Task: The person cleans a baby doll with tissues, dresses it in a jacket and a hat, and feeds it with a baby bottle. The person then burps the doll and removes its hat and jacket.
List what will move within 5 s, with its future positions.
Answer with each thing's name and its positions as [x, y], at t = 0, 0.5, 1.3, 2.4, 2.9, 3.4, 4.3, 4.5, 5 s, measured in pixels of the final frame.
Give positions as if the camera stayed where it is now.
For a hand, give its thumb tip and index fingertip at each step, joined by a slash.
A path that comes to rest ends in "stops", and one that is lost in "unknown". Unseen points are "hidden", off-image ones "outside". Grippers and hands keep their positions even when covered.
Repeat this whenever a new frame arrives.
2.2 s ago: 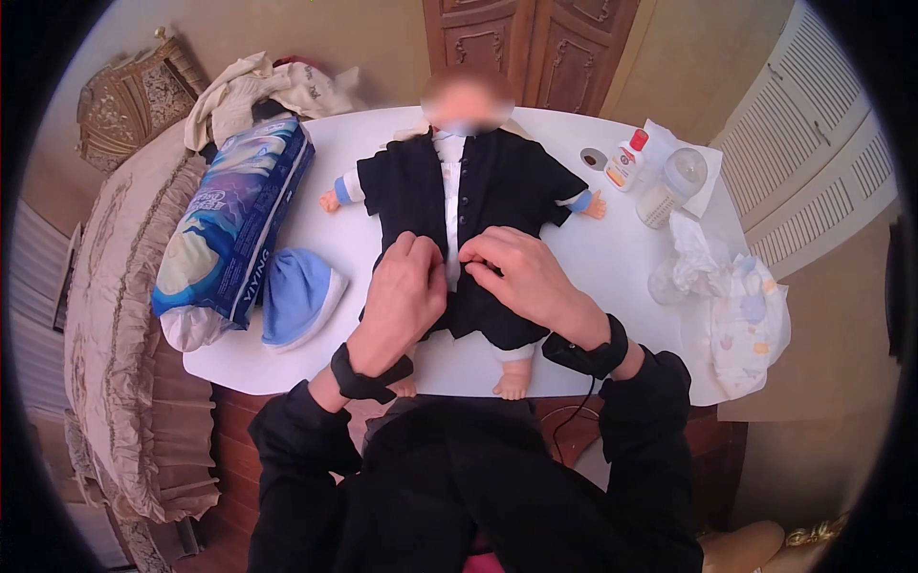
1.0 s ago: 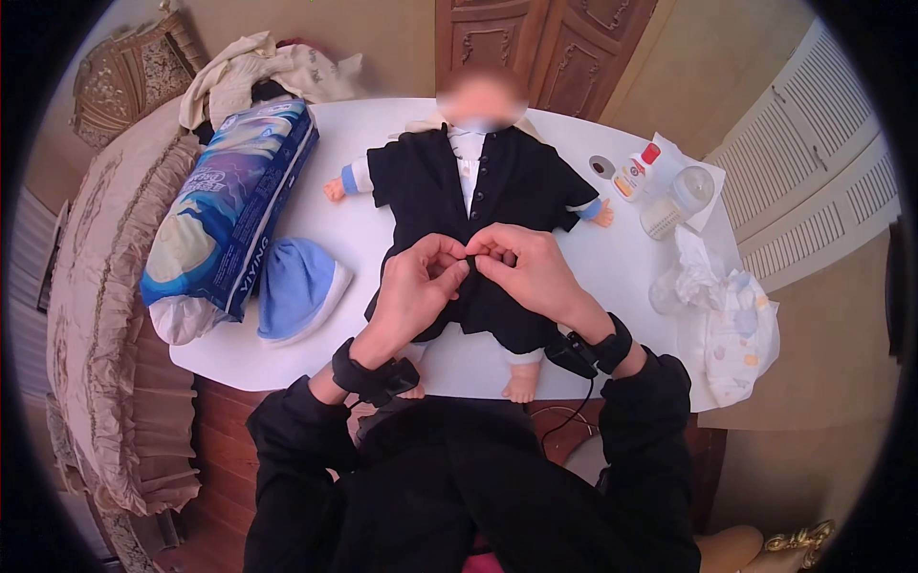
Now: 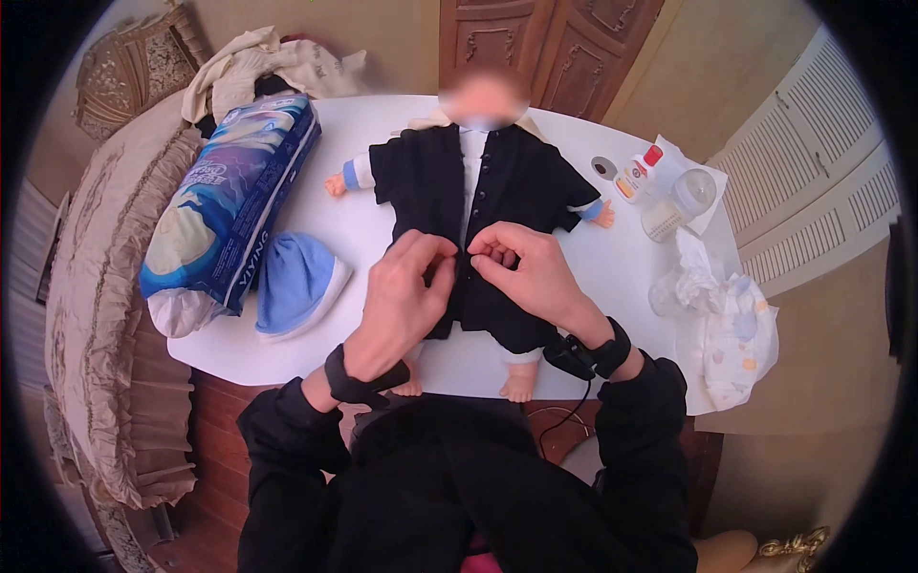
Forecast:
left hand: [446, 262]/[448, 249] [459, 266]/[460, 253] [469, 263]/[464, 254] [471, 271]/[469, 257] [460, 265]/[458, 255] stops

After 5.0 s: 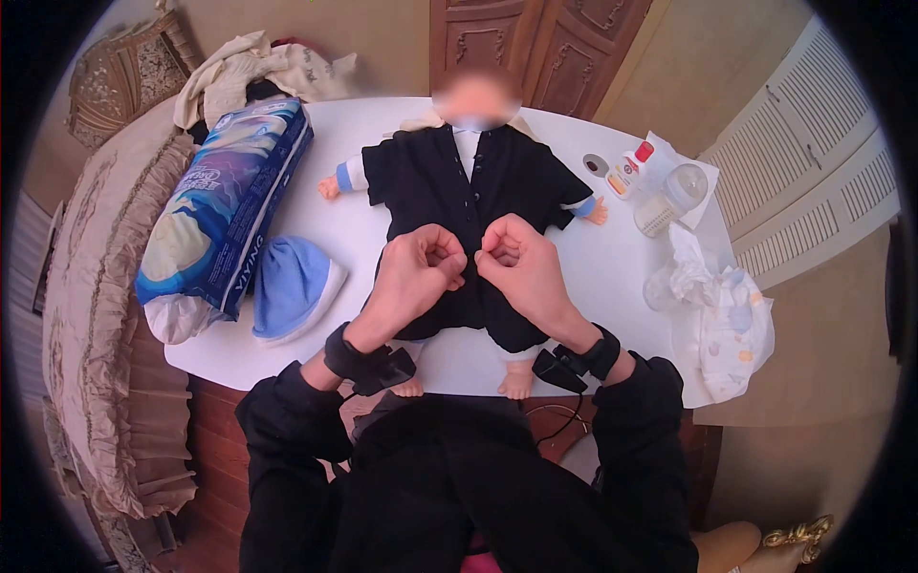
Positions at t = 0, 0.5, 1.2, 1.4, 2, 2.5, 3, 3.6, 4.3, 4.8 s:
left hand: [458, 260]/[456, 258] [460, 256]/[456, 247] [448, 159]/[458, 147] [456, 154]/[461, 146] [472, 146]/[476, 142] [470, 142]/[476, 133] [471, 139]/[465, 124] [468, 152]/[468, 152] stops
right hand: [479, 256]/[490, 249] [478, 255]/[488, 249] [494, 157]/[495, 149] [485, 162]/[488, 154] [490, 161]/[494, 152] [485, 150]/[492, 146] [487, 150]/[492, 146] [482, 150]/[480, 136] [485, 151]/[489, 140] [486, 150]/[490, 141]

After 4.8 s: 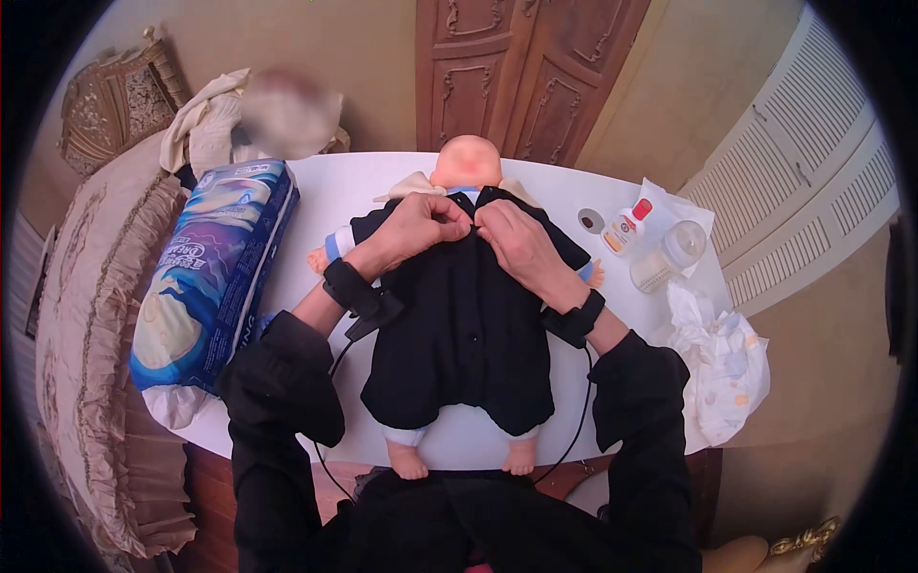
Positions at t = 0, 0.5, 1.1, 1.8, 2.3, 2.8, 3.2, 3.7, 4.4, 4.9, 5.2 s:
left hand: [466, 231]/[468, 229] [465, 234]/[467, 227] [468, 232]/[468, 225] [463, 220]/[465, 223] [464, 227]/[463, 223] [417, 191]/[413, 186] [399, 192]/[393, 181] [418, 186]/[423, 167] [439, 262]/[455, 252] [445, 206]/[450, 204] [469, 178]/[462, 174]
right hand: [483, 232]/[488, 224] [481, 231]/[484, 219] [484, 230]/[486, 220] [484, 236]/[484, 227] [483, 230]/[487, 222] [527, 190]/[524, 166] [526, 182]/[528, 174] [532, 209]/[531, 182] [497, 298]/[495, 304] [483, 192]/[476, 184] [488, 198]/[486, 190]

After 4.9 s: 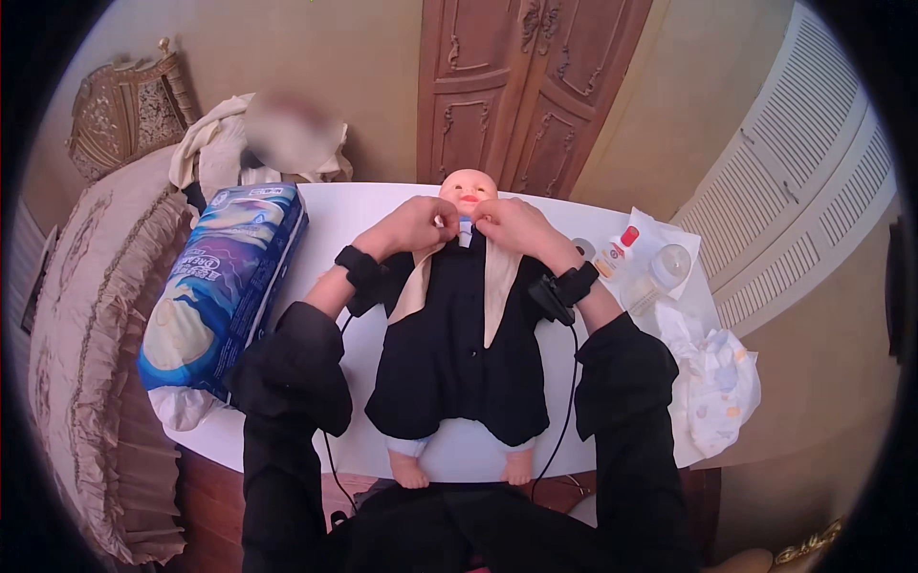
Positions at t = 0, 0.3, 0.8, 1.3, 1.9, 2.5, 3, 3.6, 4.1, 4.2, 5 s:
black baby jacket with cream collar: [460, 315] [464, 313] [462, 319] [460, 325] [459, 333] [467, 319] [461, 321] [464, 328] [467, 326] [468, 325] [477, 326]
left hand: [448, 234]/[452, 233] [470, 209]/[463, 205] [443, 275]/[428, 263] [474, 254]/[472, 244] [467, 348]/[480, 345] [408, 237]/[416, 226] [345, 251]/[353, 245] [410, 289]/[418, 277] [449, 267]/[451, 261] [460, 265]/[462, 256] [467, 258]/[479, 244]
right hand: [482, 222]/[476, 214] [487, 228]/[484, 220] [501, 301]/[485, 296] [493, 324]/[494, 309] [489, 314]/[484, 305] [558, 269]/[555, 260] [583, 285]/[577, 279] [542, 298]/[545, 285] [495, 275]/[500, 270] [495, 269]/[500, 263] [472, 314]/[467, 305]

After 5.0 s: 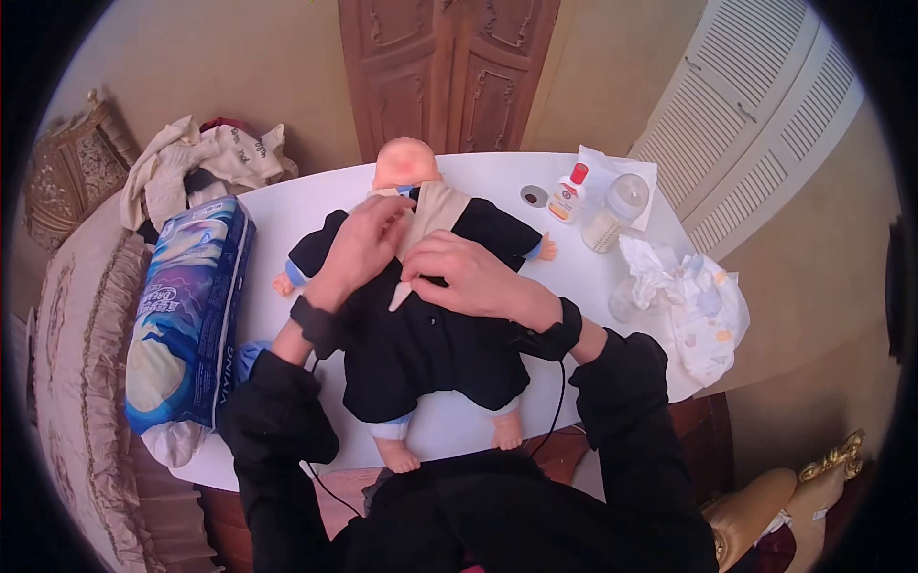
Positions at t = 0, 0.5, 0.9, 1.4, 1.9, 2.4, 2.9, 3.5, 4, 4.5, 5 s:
black baby jacket with cream collar: [429, 294] [421, 294] [420, 295] [418, 295] [416, 296] [417, 296] [417, 295] [418, 297] [416, 303] stops
left hand: [405, 227]/[415, 210] [389, 209]/[405, 203] [390, 198]/[400, 185] [381, 205]/[378, 194] [377, 201]/[373, 195] [382, 200]/[380, 190] [397, 213]/[404, 201] [383, 236]/[397, 222] [414, 297]/[429, 259] [382, 256]/[394, 249] [388, 303]/[403, 291]
right hand: [419, 283]/[413, 275] [429, 216]/[420, 210] [423, 207]/[415, 203] [405, 199]/[405, 195] [388, 192]/[382, 191] [410, 183]/[404, 179] [408, 199]/[407, 192] [446, 284]/[419, 250] [433, 268]/[438, 250] [448, 274]/[445, 270] [447, 295]/[445, 291]

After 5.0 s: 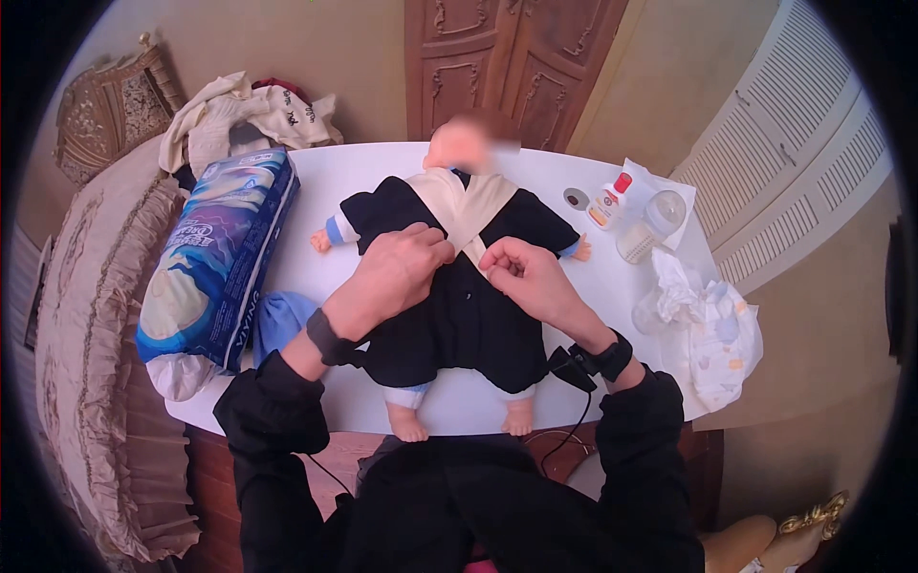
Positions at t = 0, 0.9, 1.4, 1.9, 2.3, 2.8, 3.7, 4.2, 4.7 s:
black baby jacket with cream collar: [459, 274] [455, 240] stops
blue baby hat with white brim: [284, 319] [305, 337] [308, 310] [390, 312] [408, 312] [463, 64] [462, 125] [456, 121] hidden
left hand: [430, 269]/[447, 260] [335, 380]/[314, 348] [278, 293]/[285, 289] [362, 312]/[354, 261] [313, 310]/[324, 319] [404, 76]/[422, 60] [430, 143]/[434, 137] [429, 146]/[441, 142] [435, 134]/[440, 131]
right hand: [489, 271]/[487, 267] [490, 277]/[492, 283] [410, 305]/[392, 240] [425, 265]/[407, 240] [499, 274]/[485, 288] [510, 77]/[505, 58] [490, 154]/[482, 153] [482, 139]/[475, 148] [484, 136]/[476, 138]

